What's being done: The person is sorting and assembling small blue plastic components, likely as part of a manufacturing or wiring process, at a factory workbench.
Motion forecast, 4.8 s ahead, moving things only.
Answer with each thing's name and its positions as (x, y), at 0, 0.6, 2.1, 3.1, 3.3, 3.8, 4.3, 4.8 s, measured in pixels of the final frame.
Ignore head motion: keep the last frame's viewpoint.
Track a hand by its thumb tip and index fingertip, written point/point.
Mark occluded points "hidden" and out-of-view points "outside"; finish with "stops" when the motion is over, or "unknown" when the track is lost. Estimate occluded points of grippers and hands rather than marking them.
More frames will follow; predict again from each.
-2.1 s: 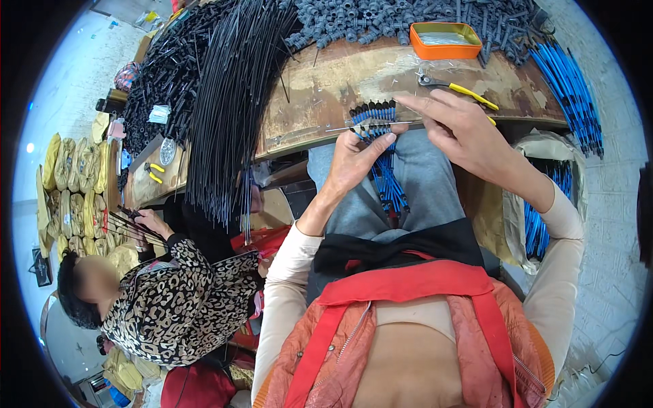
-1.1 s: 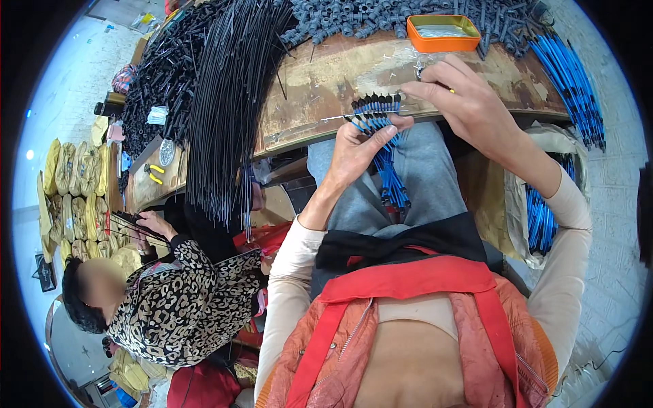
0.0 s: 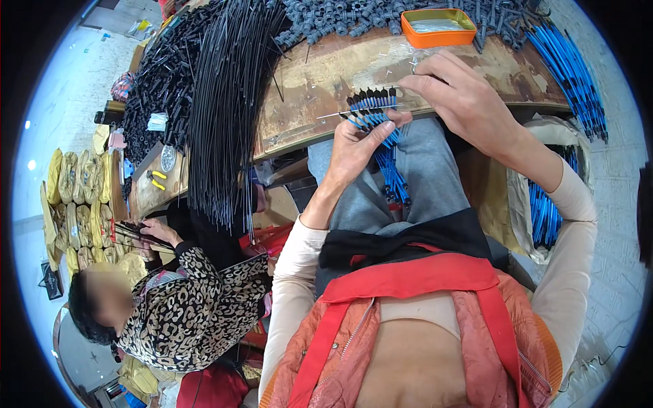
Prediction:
bundle of blue umbrella ribs: (385, 149) (384, 150) (389, 153) (390, 151) (390, 149) (393, 150) (390, 156) (393, 166)
thin metal wire: (396, 87) (392, 90) (382, 89) (384, 88) (378, 86) (391, 85) (394, 88) (368, 99)
left hand: (390, 125)/(399, 115) (393, 126)/(401, 116) (401, 129)/(410, 119) (403, 126)/(411, 117) (401, 124)/(409, 114) (404, 126)/(414, 116) (403, 130)/(413, 120) (411, 138)/(418, 126)
right hand: (431, 95)/(411, 82) (427, 101)/(401, 84) (421, 96)/(389, 80) (426, 97)/(391, 79) (420, 88)/(387, 74) (440, 86)/(427, 75) (439, 85)/(428, 76) (428, 56)/(412, 42)

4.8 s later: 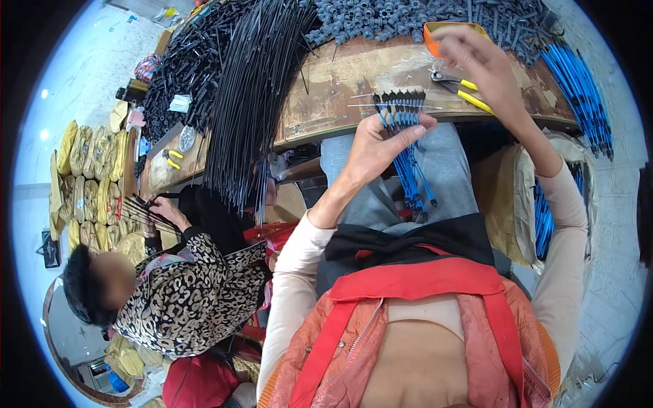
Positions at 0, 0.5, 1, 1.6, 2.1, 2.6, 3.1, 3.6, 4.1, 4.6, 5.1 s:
bundle of blue umbrella ribs: (405, 155) (374, 85) (387, 160) (382, 134) (378, 122) (387, 139) (386, 145) stops
thin metal wire: (388, 94) hidden hidden (363, 80) (363, 69) (373, 104) (381, 136) (396, 135) stops
left hand: (423, 131)/(430, 122) (380, 34)/(373, 14) (401, 163)/(408, 148) (394, 120)/(397, 106) (366, 136)/(341, 111) (394, 138)/(397, 107) (393, 136)/(401, 105) (395, 135)/(398, 106) (391, 142)/(399, 105) stops
right hand: (442, 61)/(429, 48) (419, 107)/(367, 128) (407, 110)/(371, 133) (378, 117)/(367, 106) (365, 95)/(360, 96) (391, 152)/(379, 116) (462, 41)/(460, 38) (417, 82)/(405, 74) (415, 76)/(412, 70) (414, 88)/(401, 78) (413, 88)/(396, 77)

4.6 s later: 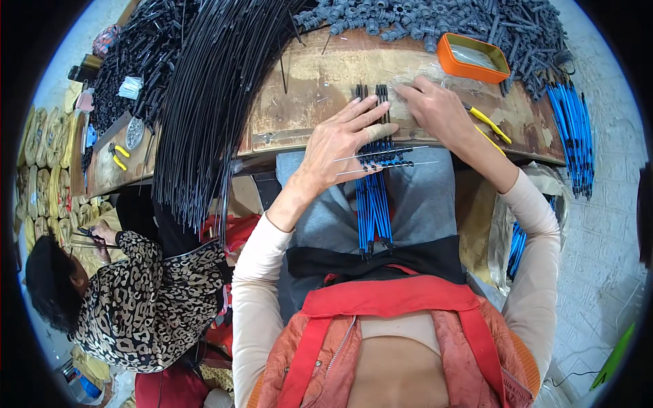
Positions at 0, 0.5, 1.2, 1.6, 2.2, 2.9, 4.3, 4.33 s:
bundle of blue umbrella ribs: (372, 172) (372, 173) (371, 174) (373, 173) (372, 174) (374, 172) (428, 195) (428, 196)
left hand: (383, 162)/(395, 127) (380, 164)/(397, 127) (387, 158)/(395, 126) (389, 159)/(400, 122) (389, 163)/(403, 126) (390, 163)/(404, 127) (425, 213)/(424, 194) (426, 213)/(425, 194)
right hand: (413, 103)/(400, 89) (411, 103)/(395, 86) (405, 94)/(395, 80) (396, 93)/(383, 78) (410, 94)/(401, 82) (394, 93)/(388, 80) (426, 206)/(414, 177) (427, 205)/(416, 175)

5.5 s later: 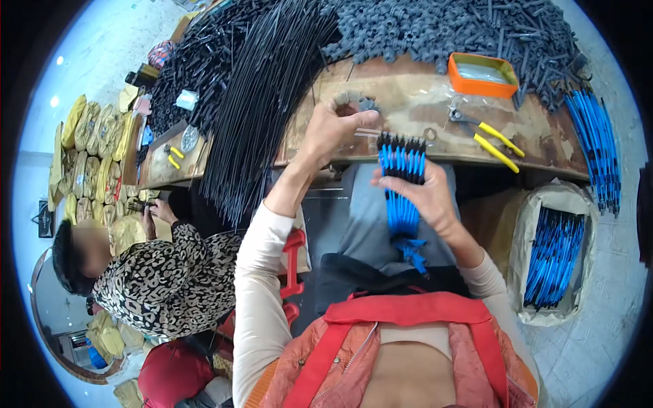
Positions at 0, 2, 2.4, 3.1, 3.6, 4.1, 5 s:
bundle of blue umbrella ribs: (403, 192) (398, 188) (397, 189) (400, 190) (399, 203) (400, 204) (398, 222)
gray plastic umbrella hub: (367, 106) (369, 119) (369, 119) (375, 121) (376, 134) (379, 133) (378, 154)
left hand: (373, 119)/(369, 104) (378, 141)/(365, 110) (376, 135)/(366, 111) (375, 138)/(367, 114) (378, 152)/(373, 126) (378, 148)/(377, 126) (368, 166)/(384, 148)
right hand: (385, 182)/(382, 165) (384, 167)/(380, 159) (381, 169)/(378, 160) (397, 171)/(400, 156) (395, 177)/(393, 166) (401, 171)/(398, 169) (401, 195)/(394, 209)

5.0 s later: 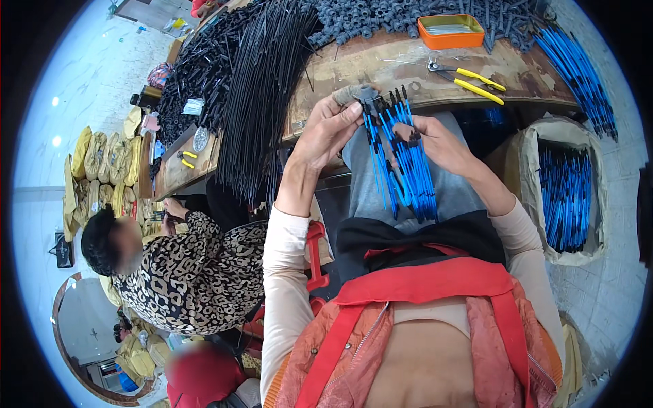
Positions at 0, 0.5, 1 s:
bundle of blue umbrella ribs: (400, 155) (398, 177) (394, 192)
gray plastic umbrella hub: (366, 96) (370, 129) (364, 139)
left hand: (360, 105)/(372, 91) (358, 138)/(374, 119) (371, 161)/(363, 137)
right hand: (397, 130)/(394, 146) (394, 159)/(393, 175) (390, 174)/(391, 178)

